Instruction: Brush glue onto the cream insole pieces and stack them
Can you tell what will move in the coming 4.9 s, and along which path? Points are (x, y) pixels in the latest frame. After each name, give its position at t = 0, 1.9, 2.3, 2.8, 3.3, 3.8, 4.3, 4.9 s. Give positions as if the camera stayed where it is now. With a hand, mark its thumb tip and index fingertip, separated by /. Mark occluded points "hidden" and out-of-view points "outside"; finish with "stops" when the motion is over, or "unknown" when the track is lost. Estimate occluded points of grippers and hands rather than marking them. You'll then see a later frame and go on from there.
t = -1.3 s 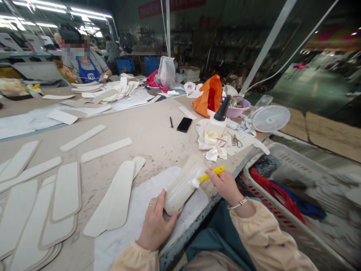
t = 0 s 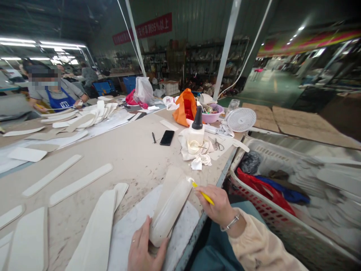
yellow glue brush: (202, 193) (204, 161) (200, 163) (184, 171) (183, 174) (186, 172) (187, 173) (189, 168)
beige insole base piece: (170, 205) (180, 190) (181, 196) (178, 197) (178, 195) (172, 212) stops
left hand: (163, 237)/(149, 217) (179, 207)/(167, 187) (177, 219)/(166, 187) (182, 213)/(164, 187) (182, 213)/(164, 186) (133, 231)/(119, 221) (107, 256)/(102, 253) (90, 255)/(92, 251)
right hand: (198, 196)/(194, 191) (197, 166)/(191, 161) (197, 166)/(192, 162) (183, 177)/(178, 172) (182, 180)/(177, 175) (185, 177)/(181, 173) (186, 179)/(180, 174) (187, 175)/(183, 171)

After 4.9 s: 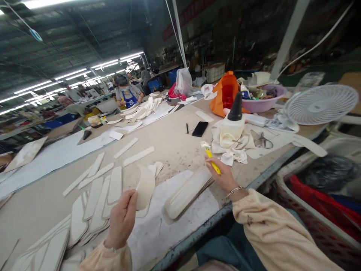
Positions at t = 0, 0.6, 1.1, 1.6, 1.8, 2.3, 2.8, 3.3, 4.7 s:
yellow glue brush: (212, 160) (213, 160) (207, 163) (206, 164) (206, 165) (190, 181) (208, 168) (212, 165) (210, 170)
beige insole base piece: (188, 193) (188, 193) (189, 193) (188, 194) (188, 195) (187, 195) (188, 194) (188, 193) (194, 176)
cream insole piece: (144, 188) (191, 185) (188, 191) (187, 192) (187, 193) (187, 193) (188, 192) (188, 191) (195, 175)
left hand: (136, 196)/(137, 196) (175, 197)/(176, 191) (171, 202)/(168, 195) (169, 202)/(168, 197) (168, 202)/(168, 201) (169, 201)/(168, 202) (169, 201)/(167, 203) (167, 197)/(162, 193) (179, 164)/(177, 160)
right hand: (208, 166)/(205, 162) (207, 167)/(207, 163) (203, 171)/(202, 167) (202, 173)/(201, 168) (202, 174)/(201, 169) (189, 194)/(188, 189) (203, 177)/(203, 173) (208, 175)/(208, 168) (203, 180)/(209, 175)

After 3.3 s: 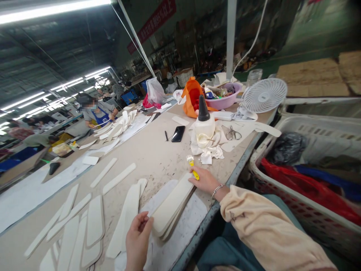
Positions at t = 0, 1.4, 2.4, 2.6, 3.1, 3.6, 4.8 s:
yellow glue brush: (193, 169) (189, 176) (193, 170) (192, 169) (195, 166) (196, 166) (188, 171)
beige insole base piece: (174, 205) (172, 189) (159, 193) (154, 195) (159, 196) (166, 206) (170, 211)
cream insole piece: (173, 204) (172, 187) (159, 192) (155, 193) (159, 195) (165, 204) (170, 210)
left hand: (153, 217)/(148, 214) (154, 180)/(153, 175) (132, 189)/(132, 181) (123, 198)/(125, 187) (137, 204)/(133, 196) (148, 224)/(143, 213) (158, 231)/(160, 243)
right hand: (191, 180)/(190, 173) (184, 188)/(189, 182) (188, 185)/(192, 175) (186, 189)/(191, 175) (188, 177)/(193, 170) (190, 174)/(194, 171) (185, 178)/(184, 178)

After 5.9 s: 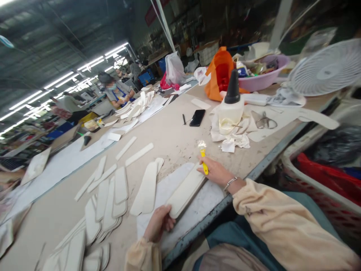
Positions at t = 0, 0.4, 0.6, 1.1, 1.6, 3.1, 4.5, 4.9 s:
yellow glue brush: (204, 160) (202, 163) (207, 159) (208, 161) (205, 190) (210, 167) (225, 119) (225, 125)
beige insole base piece: (187, 192) (186, 192) (185, 193) (182, 194) (182, 217) (95, 203) (104, 199) (104, 199)
cream insole piece: (186, 190) (185, 191) (184, 191) (181, 192) (181, 213) (95, 202) (104, 198) (104, 198)
left hand: (170, 204)/(172, 215) (174, 207)/(173, 215) (171, 208)/(172, 218) (167, 213)/(165, 226) (168, 244)/(163, 253) (85, 207)/(83, 206) (180, 208)/(170, 192) (181, 208)/(169, 191)
right hand: (199, 170)/(197, 164) (200, 174)/(198, 169) (203, 170)/(202, 165) (204, 180)/(204, 170) (204, 207)/(208, 200) (206, 176)/(208, 176) (220, 114)/(223, 119) (219, 121)/(223, 126)

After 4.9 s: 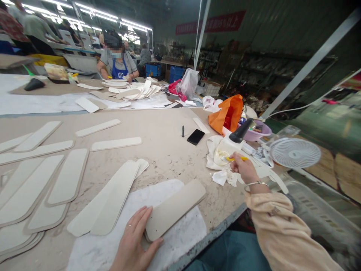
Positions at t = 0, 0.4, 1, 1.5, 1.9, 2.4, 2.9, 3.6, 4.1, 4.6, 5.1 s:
yellow glue brush: (236, 159) (234, 185) (177, 217) (199, 195) (218, 184) (183, 216) (206, 197) (221, 193) (186, 219) (206, 203) (204, 210)
right hand: (233, 153)/(231, 158) (259, 172)/(241, 173) (187, 205)/(178, 215) (208, 187)/(200, 192) (224, 177)/(217, 182) (193, 205)/(183, 214) (211, 189)/(206, 194) (221, 193)/(215, 194) (184, 229)/(180, 231) (207, 203)/(201, 205) (201, 214)/(196, 216)

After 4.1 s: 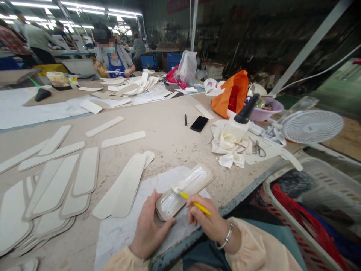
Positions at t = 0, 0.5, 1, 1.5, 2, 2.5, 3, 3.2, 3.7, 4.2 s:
yellow glue brush: (192, 200) (211, 185) (209, 192) (216, 185) (224, 189) (232, 189) (235, 190) (237, 189) (239, 182) (226, 177)
cream insole piece: (129, 185) (129, 185) (129, 185) (129, 185) (129, 185) (131, 179) (132, 180) (129, 180) (193, 215) (188, 202)
left hand: (171, 218)/(155, 192) (170, 217)/(154, 191) (170, 216)/(156, 191) (170, 217)/(158, 192) (156, 216)/(152, 198) (129, 202)/(128, 197) (126, 205)/(128, 208) (120, 203)/(121, 203) (171, 240)/(169, 244) (167, 230)/(169, 228)
right hand: (190, 208)/(187, 211) (212, 185)/(206, 187) (206, 195)/(202, 197) (211, 189)/(207, 190) (218, 193)/(215, 197) (226, 194)/(223, 195) (228, 194)/(226, 194) (230, 192)/(228, 192) (229, 186)/(230, 183) (214, 176)/(217, 176)

